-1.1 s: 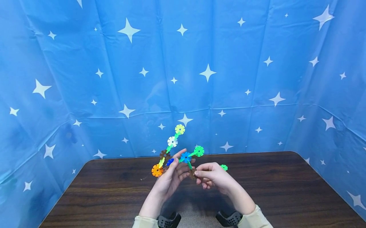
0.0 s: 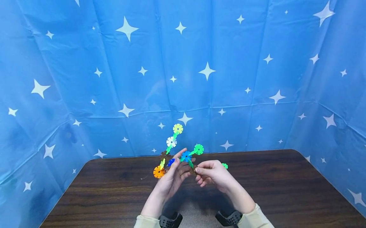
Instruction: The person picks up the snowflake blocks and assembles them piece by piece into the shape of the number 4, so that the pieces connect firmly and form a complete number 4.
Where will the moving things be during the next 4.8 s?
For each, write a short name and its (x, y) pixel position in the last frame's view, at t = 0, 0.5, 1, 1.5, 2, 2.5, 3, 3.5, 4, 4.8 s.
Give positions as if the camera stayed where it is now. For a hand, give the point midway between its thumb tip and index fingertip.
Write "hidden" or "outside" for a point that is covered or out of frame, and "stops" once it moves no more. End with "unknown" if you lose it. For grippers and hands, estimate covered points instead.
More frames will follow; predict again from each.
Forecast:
right hand: (190, 167) (189, 166) (188, 167) (188, 167) (186, 167) (187, 167) (187, 169) (204, 164) (216, 159) (216, 162)

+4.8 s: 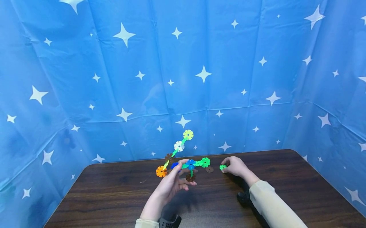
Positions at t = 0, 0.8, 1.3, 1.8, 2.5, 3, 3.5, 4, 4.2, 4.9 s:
green snowflake block: (223, 168) (210, 146) (194, 154) (191, 156) (189, 157) (188, 156) (190, 159) stops
right hand: (215, 164) (202, 142) (190, 148) (187, 150) (185, 150) (187, 152) (186, 158) stops

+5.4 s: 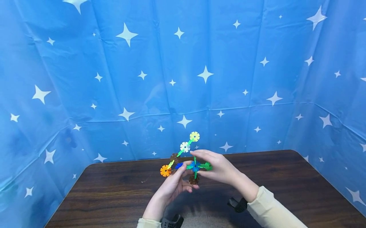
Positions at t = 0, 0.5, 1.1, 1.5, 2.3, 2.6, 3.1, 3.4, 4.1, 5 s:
green snowflake block: (195, 161) (190, 156) stops
brown snowflake block: (211, 169) (211, 169) (211, 169) (211, 169) (212, 169) (210, 153) (196, 144) (192, 147) (190, 149) (190, 151)
right hand: (189, 160) (199, 156) (203, 160) (204, 163) (206, 163) (204, 148) (191, 139) (187, 142) (182, 150) (183, 151)

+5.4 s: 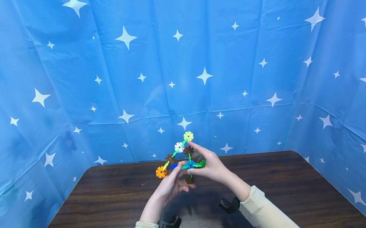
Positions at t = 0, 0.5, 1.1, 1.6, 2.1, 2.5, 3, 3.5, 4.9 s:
multicolored snowflake block assembly: (176, 163) (177, 163) (177, 162) (176, 161) (180, 161) (182, 161) (182, 161) (184, 164) (185, 181)
brown snowflake block: (190, 180) (191, 180) (191, 180) (192, 178) (195, 178) (197, 178) (197, 178) (197, 181) (197, 194)
green snowflake block: (190, 158) (191, 159) (191, 159) (191, 157) (194, 156) (196, 155) (196, 155) (196, 158) (195, 175)
brown snowflake block: (189, 151) (190, 152) (190, 151) (190, 149) (193, 147) (195, 147) (195, 148) (195, 152) (194, 172)
left hand: (181, 158) (183, 158) (182, 158) (182, 158) (172, 164) (160, 155) (164, 162) (166, 165) (169, 179)
right hand: (183, 153) (185, 162) (183, 162) (184, 161) (186, 160) (189, 159) (188, 160) (189, 162) (188, 175)

